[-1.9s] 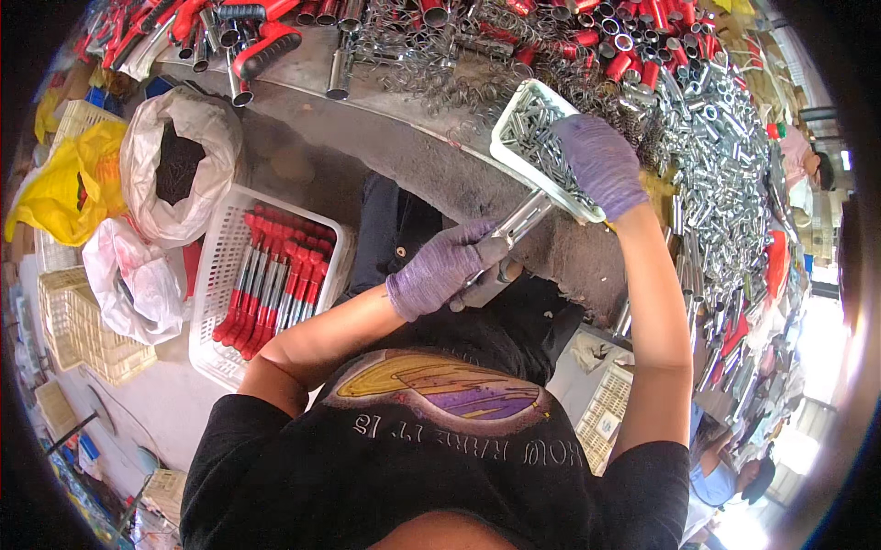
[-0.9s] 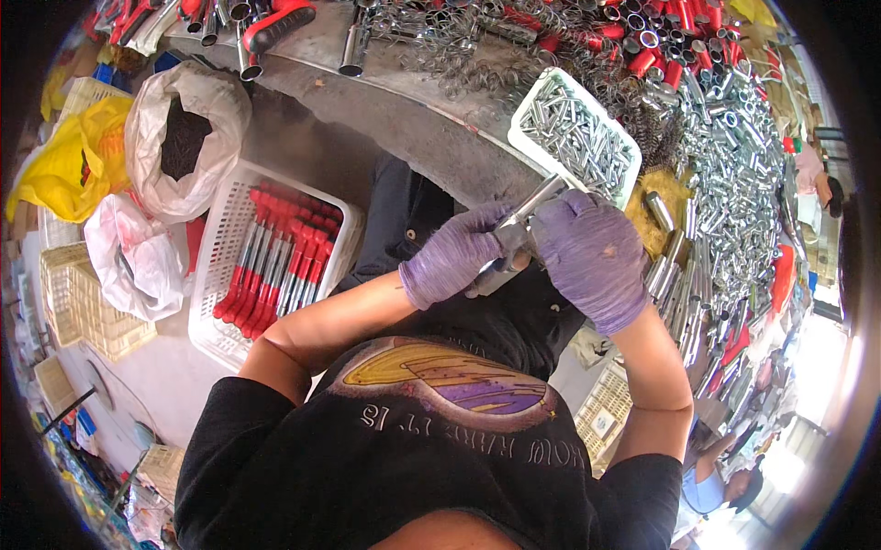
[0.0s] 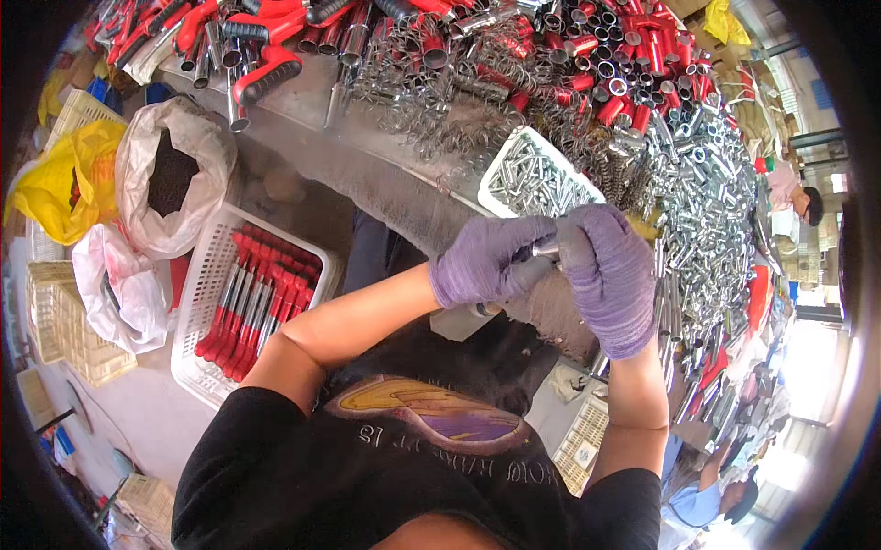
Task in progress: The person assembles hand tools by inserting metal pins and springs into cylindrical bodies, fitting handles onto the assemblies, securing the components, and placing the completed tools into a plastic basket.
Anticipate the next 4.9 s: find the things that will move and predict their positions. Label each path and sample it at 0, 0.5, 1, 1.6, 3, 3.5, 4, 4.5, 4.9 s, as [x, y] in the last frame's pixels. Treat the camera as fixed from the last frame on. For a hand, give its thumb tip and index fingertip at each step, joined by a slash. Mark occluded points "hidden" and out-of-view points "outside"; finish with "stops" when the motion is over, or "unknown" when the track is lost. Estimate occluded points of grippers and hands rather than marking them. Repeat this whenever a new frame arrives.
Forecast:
chrome tube body: [542, 247] [551, 228] [550, 217] [521, 246] [491, 227] [503, 250] [507, 234] [544, 261] [566, 284]
red sleeve with lettering: hidden hidden [648, 110] [566, 244] [520, 201] [537, 232] [545, 220] [593, 270] [616, 292]
coil spring: hidden hidden hidden hidden [548, 163] [577, 199] [584, 194] hidden hidden
red and black pistol-grip handle: hidden hidden hidden hidden hidden outside [719, 123] [658, 296] [683, 312]
left hand: [548, 268]/[557, 231] [532, 258]/[535, 235] [536, 246]/[533, 238] [539, 278]/[553, 244] [523, 247]/[520, 230] [527, 273]/[537, 234] [538, 270]/[549, 227] [556, 290]/[554, 253] [564, 307]/[564, 278]
right hand: [561, 235]/[569, 221] [573, 29]/[595, 45] [642, 110]/[640, 80] [593, 242]/[592, 185] outside outside [699, 140]/[708, 71] [660, 319]/[666, 278] [679, 327]/[684, 289]

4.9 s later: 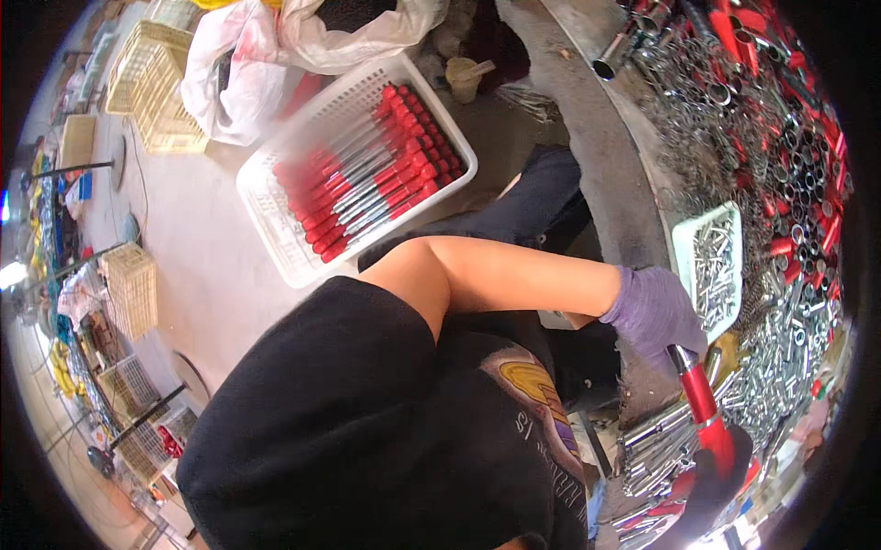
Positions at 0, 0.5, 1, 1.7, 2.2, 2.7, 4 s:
chrome tube body: [680, 357] [688, 358] [673, 339] [653, 332] [641, 335] [641, 308] [668, 344]
red sleeve with lettering: [698, 393] [706, 397] [690, 374] [662, 373] [649, 374] [655, 351] hidden
red and black pistol-grip handle: [716, 448] [726, 461] [710, 437] [655, 434] [650, 435] [657, 421] [602, 266]
left hand: [666, 375]/[680, 351] [664, 374]/[672, 353] [666, 361]/[697, 340] [629, 327]/[661, 318] [634, 343]/[665, 337] [626, 295]/[653, 305] [655, 370]/[660, 350]
right hand: [706, 458]/[729, 432] [718, 454]/[747, 433] [696, 439]/[719, 422] [661, 436]/[663, 421] [644, 442]/[655, 431] [639, 426]/[650, 405] [748, 337]/[754, 344]

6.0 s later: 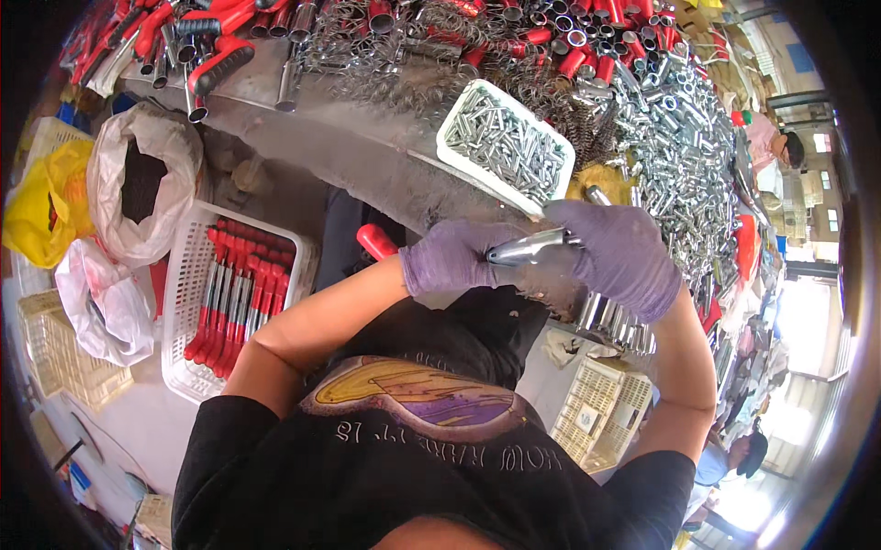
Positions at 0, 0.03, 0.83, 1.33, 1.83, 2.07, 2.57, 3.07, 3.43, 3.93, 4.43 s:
chrome tube body: [512, 253] [513, 252] [514, 259] [430, 272] [437, 302] [436, 297] [429, 293] [421, 273] [424, 273] [429, 274] [434, 276]
red sleeve with lettering: hidden hidden hidden [488, 312] hidden hidden hidden [432, 288] [440, 296] [454, 308] [470, 322]
red and black pistol-grip handle: [377, 243] [376, 244] [378, 237] [502, 324] [463, 336] [459, 326] [449, 323] hidden hidden hidden [494, 382]
metal nozzle tip: [556, 238] [555, 233] [551, 256] [369, 233] [425, 290] [424, 283] [416, 278] hidden hidden hidden [405, 236]
left hand: [519, 279]/[526, 245] [519, 279]/[524, 246] [514, 287]/[517, 261] [432, 275]/[430, 254] [457, 311]/[462, 313] [459, 309]/[462, 315] [449, 302]/[454, 316] [491, 326]/[491, 305] [462, 341]/[473, 328] [456, 301]/[459, 291] [400, 217]/[408, 218]
right hand: [564, 264]/[550, 236] [570, 261]/[561, 232] [541, 277]/[551, 230] [509, 351]/[521, 295] [461, 353]/[469, 324] [458, 342]/[462, 314] [450, 340]/[456, 312] [454, 317]/[463, 298] [433, 298]/[445, 278] [438, 283]/[448, 261] [504, 339]/[481, 343]

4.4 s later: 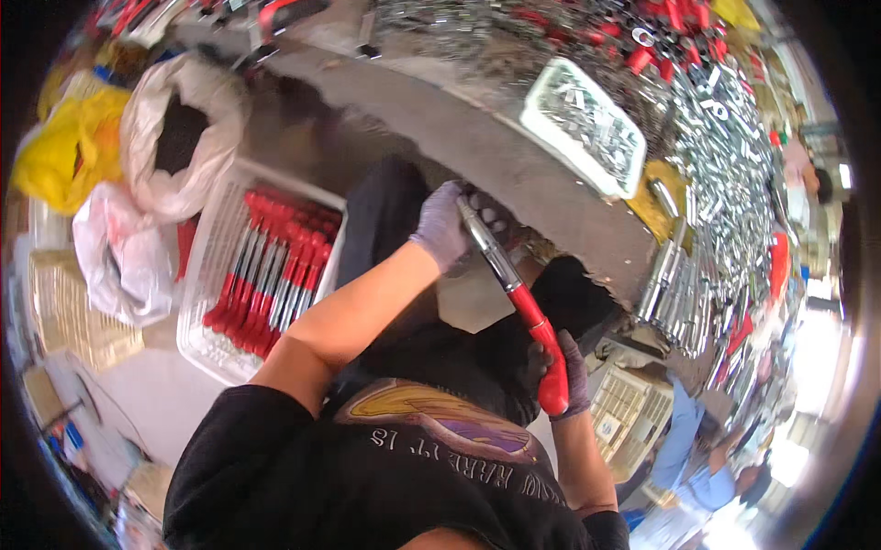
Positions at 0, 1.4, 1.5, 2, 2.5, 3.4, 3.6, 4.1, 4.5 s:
chrome tube body: [493, 253] [256, 253] hidden hidden hidden hidden hidden hidden hidden
red and black pistol-grip handle: [552, 368] [257, 206] [261, 201] hidden hidden hidden hidden hidden hidden
steel piston rod: hidden hidden hidden hidden [645, 289] [556, 134] [570, 139] [544, 133] [551, 141]
left hand: [459, 189]/[467, 191] [299, 229]/[297, 203] [287, 231]/[286, 208] [312, 232]/[307, 208] [633, 297]/[650, 258] [549, 160]/[550, 144] [561, 154]/[562, 148] [532, 155]/[531, 122] [537, 157]/[537, 125]
right hand: [559, 326]/[536, 329] [469, 324]/[469, 308] [457, 325]/[456, 307] [660, 258]/[673, 265] [651, 263]/[667, 251] [681, 84]/[674, 74] [668, 100]/[646, 91] outside outside

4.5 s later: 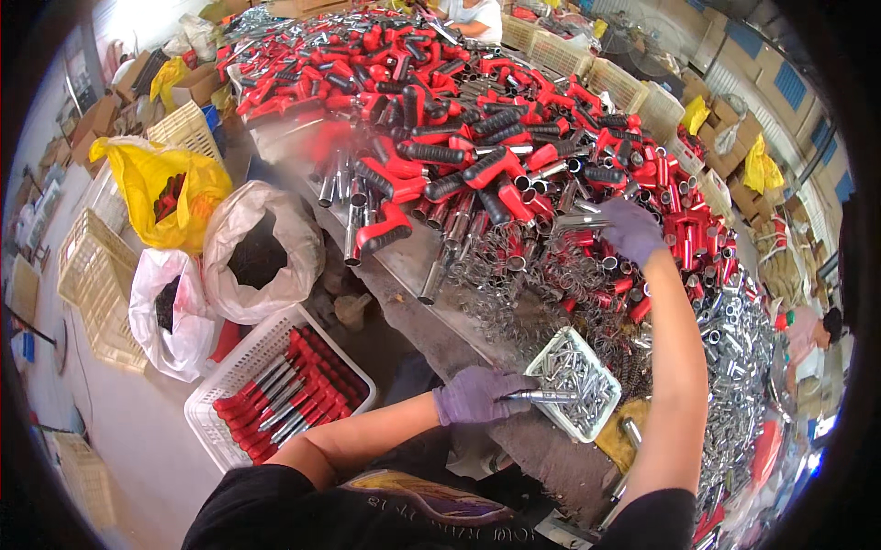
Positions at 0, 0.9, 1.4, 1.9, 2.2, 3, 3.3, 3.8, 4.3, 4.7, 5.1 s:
steel piston rod: [540, 396] [522, 464] hidden hidden hidden hidden hidden hidden hidden hidden hidden
chrome tube body: [584, 221] [587, 451] [553, 460] [538, 433] [534, 429] [525, 472] [507, 475] [509, 445] [481, 413] [499, 429] [526, 460]
red sleeve with lettering: hidden hidden hidden hidden hidden hidden hidden hidden [673, 331] [666, 385] [570, 449]
left hand: [525, 407]/[534, 382] [517, 469]/[513, 473] [543, 470]/[548, 475] [527, 447]/[521, 455] [525, 445]/[525, 449] [518, 480]/[524, 454] [509, 460]/[500, 462] [487, 473]/[500, 442] [476, 429]/[481, 418] [494, 446]/[495, 434] [514, 474]/[521, 458]
right hand: [605, 232]/[602, 213] [603, 452]/[620, 424] [578, 427]/[572, 429] [586, 382]/[585, 374] [556, 440]/[559, 433] [542, 484]/[553, 466] [526, 492]/[538, 472] [640, 291]/[650, 296] [678, 338]/[692, 318] [662, 403]/[677, 402] [586, 458]/[588, 446]

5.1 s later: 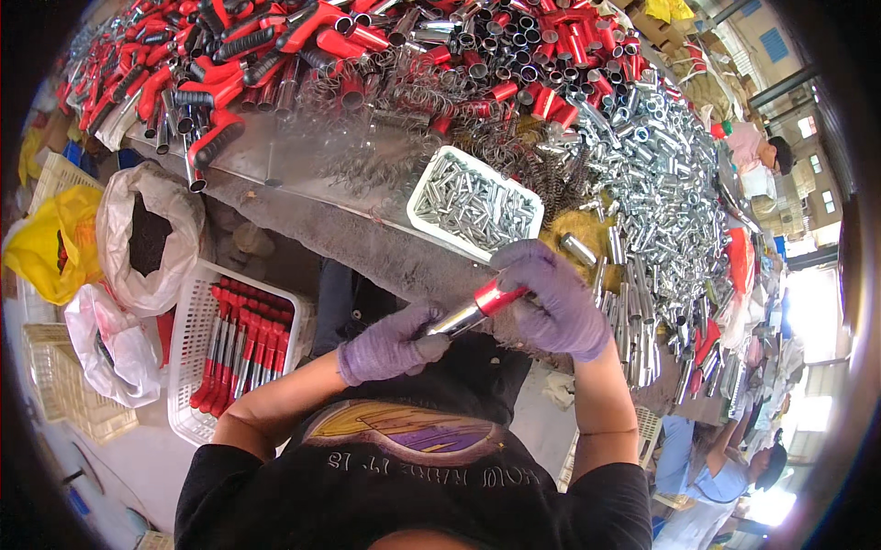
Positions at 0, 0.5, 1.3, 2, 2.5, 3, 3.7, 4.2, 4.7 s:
chrome tube body: [457, 320] [444, 269] [432, 247] [425, 261] [434, 254] [438, 269] [450, 284] [436, 305] [449, 276]
red sleeve with lettering: [498, 293] [487, 253] [471, 233] [471, 244] [485, 240] [482, 269] [492, 288] [477, 320] [489, 297]
coil spring: hidden hidden hidden [499, 234] [516, 230] hidden hidden hidden hidden
red and black pistol-grip handle: hidden hidden hidden outside [650, 164] [560, 265] [568, 289] [552, 350] [548, 341]
left hand: [445, 342]/[451, 319] [477, 289]/[476, 234] [459, 276]/[463, 221] [443, 283]/[447, 241] [450, 278]/[450, 244] [451, 298]/[463, 259] [465, 305]/[466, 273] [437, 315]/[446, 283] [441, 288]/[443, 266]
right hand: [519, 299]/[514, 283] [538, 175]/[547, 149] [499, 210]/[493, 201] outside [641, 191]/[657, 112] [575, 288]/[555, 243] [559, 319]/[565, 265] [560, 346]/[556, 318] [539, 359]/[543, 324]

